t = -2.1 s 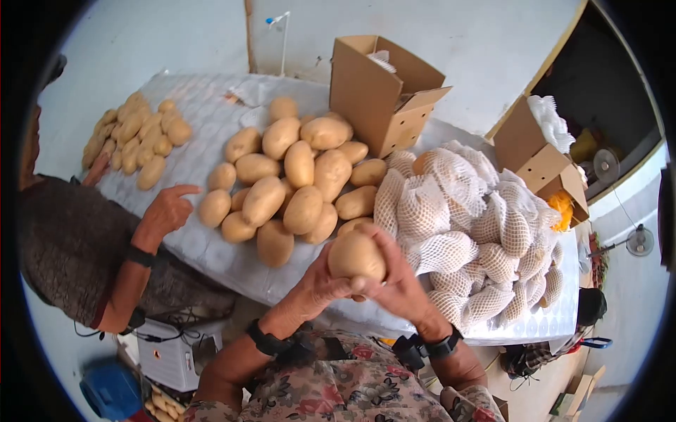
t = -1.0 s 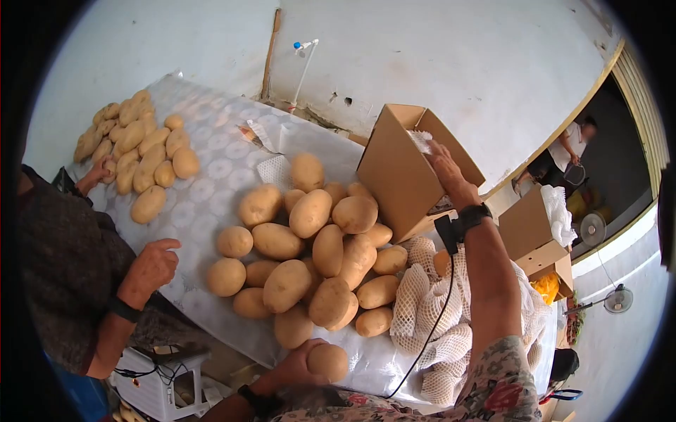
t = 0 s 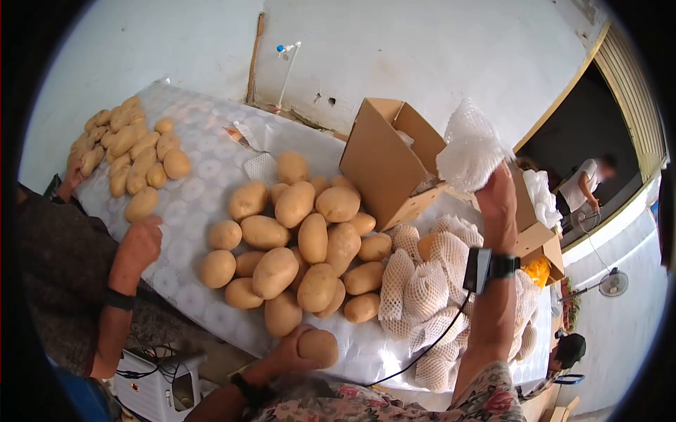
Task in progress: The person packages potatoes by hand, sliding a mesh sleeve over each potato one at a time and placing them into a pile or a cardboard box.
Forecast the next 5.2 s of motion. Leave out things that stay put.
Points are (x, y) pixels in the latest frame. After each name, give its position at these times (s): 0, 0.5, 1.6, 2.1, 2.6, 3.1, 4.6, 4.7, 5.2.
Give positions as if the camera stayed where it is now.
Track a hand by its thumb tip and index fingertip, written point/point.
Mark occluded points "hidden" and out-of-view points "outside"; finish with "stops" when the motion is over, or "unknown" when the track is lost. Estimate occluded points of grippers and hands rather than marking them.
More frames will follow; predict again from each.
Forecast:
large potato: (318, 348) (309, 354) (320, 354) (316, 358) (314, 361) (345, 387) (359, 388) (354, 378) (345, 373)
white foam mesh sleeve: (468, 165) (363, 331) (359, 345) (358, 355) (344, 355) (358, 357) (366, 353) (368, 344) (367, 347)
white foam mesh sleeve: (468, 122) (368, 295) (375, 304) stops
left hand: (322, 366)/(315, 330) (305, 366)/(307, 334) (308, 365)/(321, 331) (296, 369)/(317, 337) (289, 372)/(317, 339) (348, 416)/(346, 361) (351, 416)/(366, 356) (351, 398)/(358, 343) (345, 390)/(345, 347)
right hand: (493, 156)/(483, 143) (390, 319)/(387, 310) (380, 325)/(376, 321) (378, 348)/(375, 344) (357, 378)/(363, 356) (367, 373)/(367, 349) (357, 349)/(362, 345) (359, 343)/(361, 341) (359, 350)/(360, 347)

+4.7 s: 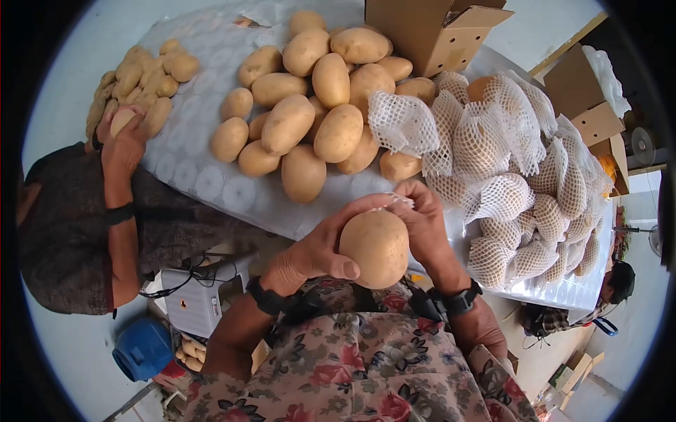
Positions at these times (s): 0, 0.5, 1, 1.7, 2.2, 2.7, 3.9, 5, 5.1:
large potato: (374, 249) (364, 243) (336, 237) (360, 240) (351, 201) (375, 187) (367, 194) (355, 172) (342, 163)
white foam mesh sleeve: (399, 200) (396, 203) (390, 216) (370, 204) (365, 194) (387, 184) (365, 188) (356, 175) (349, 167)
left hand: (359, 279)/(385, 199) (357, 267)/(371, 207) (316, 257)/(341, 202) (358, 253)/(364, 204) (305, 205)/(342, 179) (360, 214)/(357, 164) (362, 219)/(357, 175) (303, 173)/(359, 159) (290, 165)/(346, 150)
right hand: (390, 202)/(393, 201) (385, 207)/(388, 205) (410, 215)/(410, 212) (392, 248)/(384, 224) (373, 263)/(361, 249) (385, 231)/(395, 178) (386, 237)/(404, 187) (381, 215)/(401, 182) (399, 206)/(413, 181)

